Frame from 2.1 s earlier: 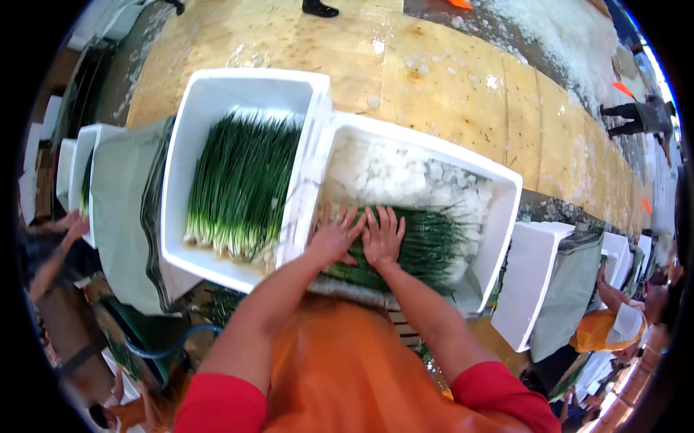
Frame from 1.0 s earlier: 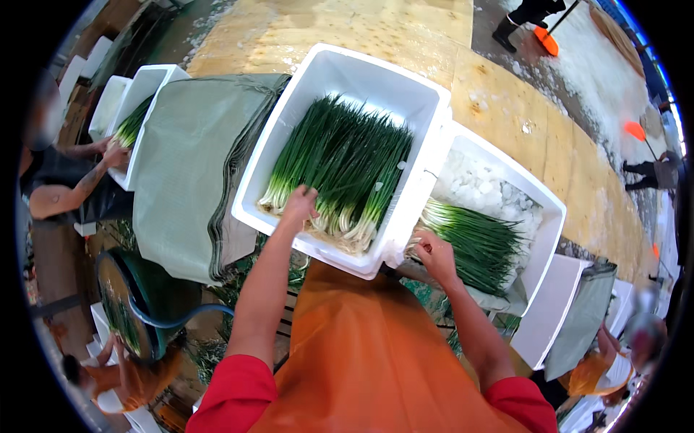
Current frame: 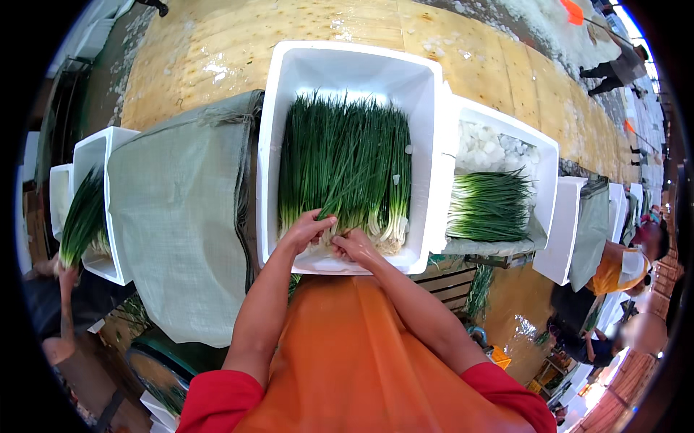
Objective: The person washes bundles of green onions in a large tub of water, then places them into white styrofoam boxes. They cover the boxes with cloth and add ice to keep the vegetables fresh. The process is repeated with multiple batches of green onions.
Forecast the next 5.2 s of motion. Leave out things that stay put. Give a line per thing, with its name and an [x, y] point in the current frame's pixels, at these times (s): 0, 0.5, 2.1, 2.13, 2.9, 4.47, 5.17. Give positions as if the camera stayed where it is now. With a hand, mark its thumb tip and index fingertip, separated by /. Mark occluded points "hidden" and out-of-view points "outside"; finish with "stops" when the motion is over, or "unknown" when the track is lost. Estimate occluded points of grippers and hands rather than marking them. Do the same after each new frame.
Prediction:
bunch of green onions: [334, 168] [334, 168] [333, 173] [333, 174] [329, 163] [475, 289] [404, 384]
left hand: [335, 222]/[333, 223] [365, 237]/[361, 225] [311, 219]/[292, 213] [313, 219]/[294, 213] [310, 212]/[308, 208] [438, 349]/[446, 331] [408, 387]/[417, 370]
right hand: [333, 239]/[333, 244] [382, 279]/[375, 281] [350, 234]/[360, 230] [349, 234]/[360, 229] [317, 218]/[324, 228] [439, 359]/[442, 337] [378, 400]/[380, 389]

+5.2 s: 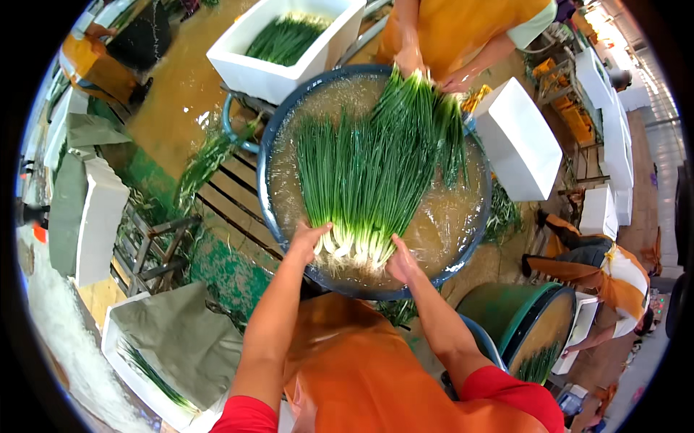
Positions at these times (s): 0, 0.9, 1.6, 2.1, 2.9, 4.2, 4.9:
bunch of green onions: [349, 189] [367, 207] [376, 208] [381, 204] [381, 211] [384, 219] [385, 216]
left hand: [332, 227]/[308, 219] [351, 250]/[352, 242] [355, 255]/[346, 239] [391, 247]/[399, 236] [355, 255]/[356, 244] [366, 264]/[357, 247] [370, 258]/[355, 239]
right hand: [390, 235]/[375, 236] [381, 270]/[388, 258] [362, 287]/[375, 276] [397, 333]/[399, 333] [368, 264]/[375, 266] [427, 333]/[429, 326] [425, 342]/[428, 339]

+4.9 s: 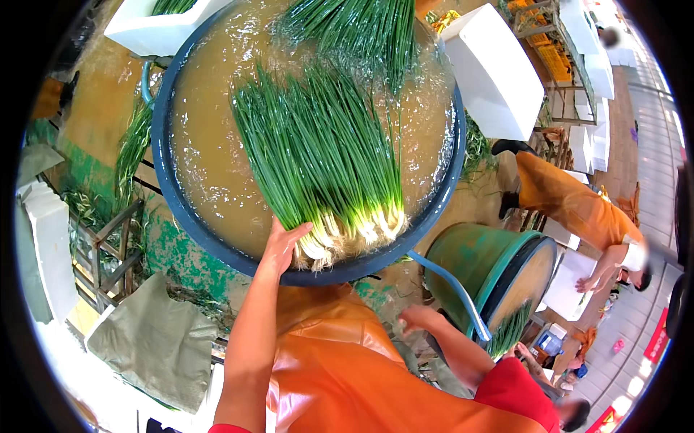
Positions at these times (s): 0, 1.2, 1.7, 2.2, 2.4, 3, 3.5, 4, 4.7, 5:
bunch of green onions: [325, 168] [311, 147] [266, 221] [131, 360] [121, 388] [151, 403] [153, 393] stops
bunch of green onions: hidden hidden hidden [234, 421] [234, 421] [234, 421] [234, 421] [234, 421] [234, 421] [229, 400]
left hand: [312, 227]/[293, 202] [307, 216]/[293, 183] [250, 265]/[251, 234] [152, 399]/[140, 376] [145, 416]/[135, 399] [176, 418]/[176, 417] [168, 403]/[174, 410] [167, 406]/[172, 414] [263, 410]/[269, 407] [243, 389]/[253, 386]
right hand: [398, 312]/[401, 308] [320, 213]/[323, 191] [276, 271]/[268, 260] [167, 380]/[161, 364] [152, 404]/[148, 394] [173, 409]/[174, 404] [161, 396]/[155, 398] [159, 399]/[153, 401] [192, 421]/[193, 421] [232, 401]/[217, 398]

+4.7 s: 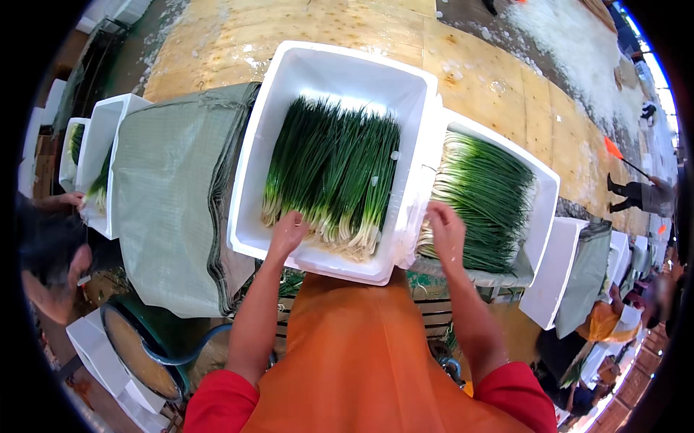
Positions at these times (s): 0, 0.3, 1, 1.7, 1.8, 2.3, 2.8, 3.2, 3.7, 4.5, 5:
bunch of green onions: [356, 179] [358, 179] [358, 184] [341, 176] [350, 182] [352, 188] [346, 187] [344, 185] [344, 184] [346, 176] [348, 180]
single green onion: hidden hidden hidden hidden hidden [364, 206] [363, 211] [366, 204] [370, 267] hidden hidden
left hand: [310, 227]/[301, 222] [341, 232]/[325, 213] [335, 225]/[330, 218] [325, 219]/[322, 207] [328, 226]/[323, 213] [328, 215]/[325, 214] [327, 222]/[327, 225] [323, 225]/[323, 226] [324, 226]/[326, 227] [334, 221]/[326, 215] [332, 222]/[333, 221]
right hand: [429, 217]/[427, 207] [356, 238]/[378, 222] [341, 235]/[348, 230] [361, 267]/[379, 252] [345, 242]/[377, 232] [355, 224]/[354, 219] [355, 231]/[373, 226] [356, 228]/[359, 222] [380, 310]/[379, 310] [416, 295]/[418, 288] [402, 238]/[402, 232]

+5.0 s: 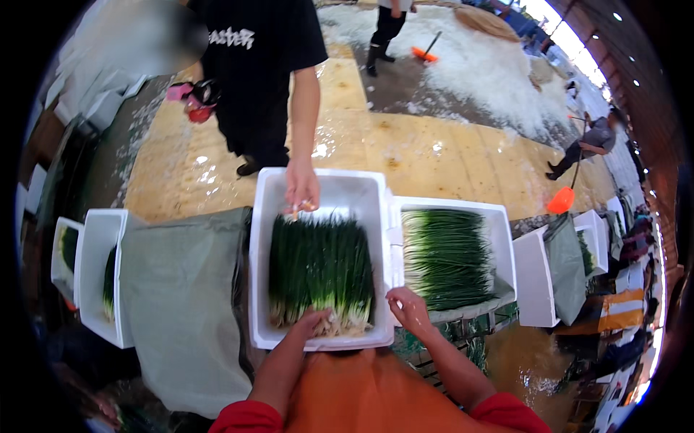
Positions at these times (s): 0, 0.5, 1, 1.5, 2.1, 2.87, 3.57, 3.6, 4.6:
bunch of green onions: [334, 276] [337, 284] [334, 277] [336, 281] [337, 280] [337, 280] [338, 279] [339, 280] [354, 320]
white cigarette: [295, 212] [295, 212] [301, 237] [488, 411] outside stops
left hand: [331, 313]/[331, 312] [332, 312]/[329, 310] [333, 313]/[329, 309] [330, 312]/[316, 309] [320, 303]/[324, 308] [331, 314]/[324, 309] [329, 313]/[311, 312] [330, 315]/[314, 314] [325, 354]/[331, 350]
right hand: [392, 302]/[390, 297] [319, 251]/[310, 233] [317, 268]/[301, 251] [456, 431]/[431, 401] [410, 371]/[398, 367] [351, 320]/[355, 315] [357, 316]/[370, 308] [355, 317]/[370, 310] [355, 361]/[364, 339]

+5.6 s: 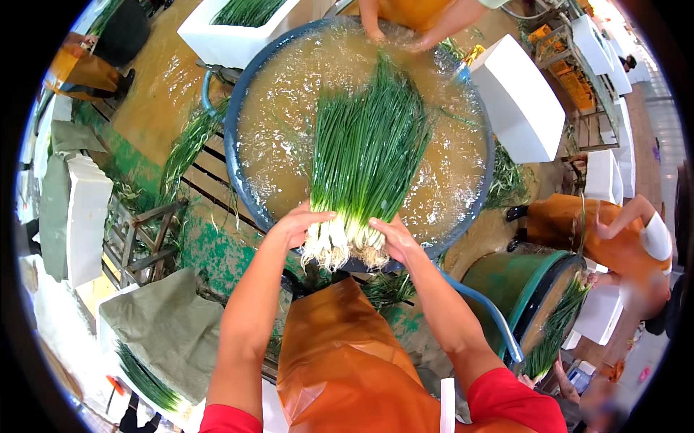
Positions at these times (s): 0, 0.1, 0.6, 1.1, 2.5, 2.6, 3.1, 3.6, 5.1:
bunch of green onions: [360, 179] [364, 171] [362, 172] [359, 162] [358, 167] [362, 167] [373, 166] [364, 147] [153, 411]
left hand: [337, 215]/[335, 201] [349, 209]/[350, 197] [340, 213]/[341, 200] [306, 201]/[296, 194] [338, 220]/[329, 197] [347, 220]/[332, 195] [361, 213]/[342, 195] [360, 202]/[362, 205] [168, 415]/[172, 404]
right hand: [368, 221]/[383, 207] [357, 215]/[365, 200] [375, 228]/[373, 215] [389, 221]/[409, 203] [351, 236]/[351, 235] [354, 232]/[351, 244] [424, 203]/[436, 185] [369, 207]/[364, 211] [157, 417]/[156, 401]

